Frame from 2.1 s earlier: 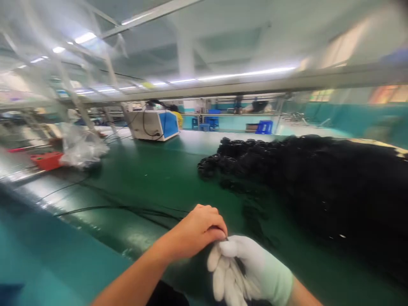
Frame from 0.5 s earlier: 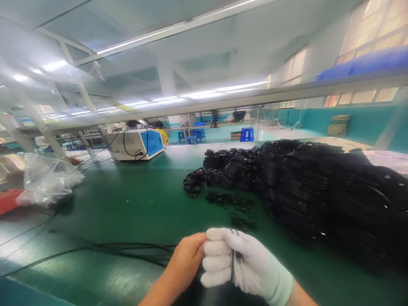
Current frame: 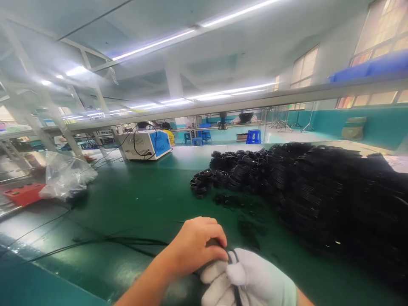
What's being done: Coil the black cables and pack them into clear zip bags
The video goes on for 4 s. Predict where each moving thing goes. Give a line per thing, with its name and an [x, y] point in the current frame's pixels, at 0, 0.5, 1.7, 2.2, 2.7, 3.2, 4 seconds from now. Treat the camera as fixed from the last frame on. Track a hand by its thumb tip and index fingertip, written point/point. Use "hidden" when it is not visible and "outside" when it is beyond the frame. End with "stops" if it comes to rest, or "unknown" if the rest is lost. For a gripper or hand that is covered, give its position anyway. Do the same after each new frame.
black cable: [233, 268] [244, 249] [233, 271] [227, 274] [238, 250] [219, 281] [224, 289]
left hand: [229, 254]/[226, 251] [207, 266]/[209, 273] [224, 277]/[218, 280] [210, 260]/[216, 271] [214, 284]/[219, 296] [217, 278]/[210, 271] [218, 275]/[219, 271]
right hand: [237, 277]/[224, 276] [243, 225]/[234, 226] [224, 267]/[213, 265] [226, 260]/[217, 254] [235, 231]/[224, 225] unknown

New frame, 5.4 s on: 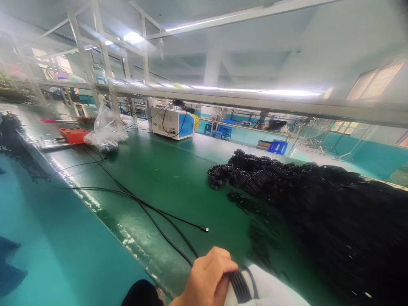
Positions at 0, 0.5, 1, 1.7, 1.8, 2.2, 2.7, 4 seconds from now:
black cable: [242, 285] [250, 293] [240, 274] [241, 264] [243, 262] [240, 264] [234, 262] [244, 253]
left hand: [227, 275]/[240, 272] [242, 282]/[257, 279] [233, 260]/[247, 264] [227, 248]/[239, 245] [229, 245]/[236, 244] [226, 248]/[229, 251] [225, 247]/[234, 249] [230, 236]/[237, 236]

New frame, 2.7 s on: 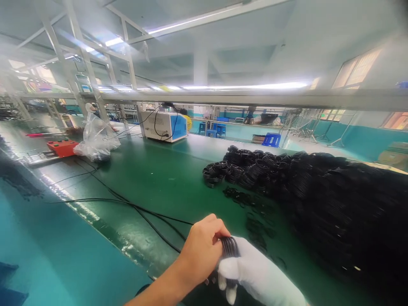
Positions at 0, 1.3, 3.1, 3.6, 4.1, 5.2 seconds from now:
black cable: [229, 253] [239, 244] hidden [241, 241] [235, 236] [244, 241]
black elastic band: hidden hidden hidden [235, 240] [227, 241] [240, 238]
left hand: [221, 240]/[230, 241] [225, 230]/[232, 229] unknown
right hand: [221, 265]/[218, 273] [233, 245]/[227, 246] unknown

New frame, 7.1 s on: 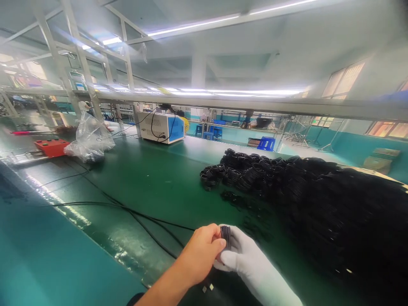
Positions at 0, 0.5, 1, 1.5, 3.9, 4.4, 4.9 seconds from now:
black cable: [225, 240] [222, 245] [224, 239] [227, 242] [203, 180] stops
black cable: [137, 213] [137, 213] [137, 213] [137, 213] [166, 227] [185, 242] [220, 264]
left hand: [225, 243]/[224, 248] [209, 241]/[226, 232] [213, 228]/[226, 227] [220, 241]/[228, 222] [178, 227]/[178, 227] [194, 239]/[193, 239] [224, 252]/[224, 254]
right hand: [223, 257]/[219, 233] [219, 268]/[212, 241] [226, 251]/[215, 234] [236, 231]/[216, 240] unknown

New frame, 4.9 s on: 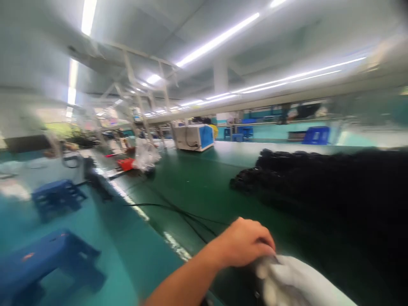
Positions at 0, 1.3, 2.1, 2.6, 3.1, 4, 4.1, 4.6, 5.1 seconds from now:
black cable: [269, 258] [346, 239] [366, 239] [327, 260] [331, 243] [319, 244] [317, 240] [296, 277] [301, 244]
left hand: [272, 253]/[272, 255] [284, 262]/[280, 269] unknown
right hand: [272, 263]/[259, 275] [305, 229]/[290, 231] [316, 228]/[303, 232] [302, 278]/[285, 271] [313, 233]/[300, 233] [308, 235]/[288, 227] [303, 231]/[285, 222] [284, 276]/[266, 276] [292, 235]/[277, 225]

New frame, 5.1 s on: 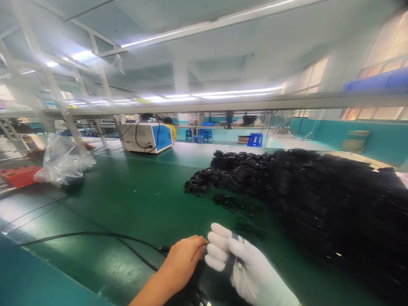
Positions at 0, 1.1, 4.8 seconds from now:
black cable: [231, 259] [222, 291] outside
left hand: [206, 249]/[211, 257] [218, 279]/[212, 269] outside
right hand: [231, 241]/[221, 232] [214, 292]/[206, 286] unknown

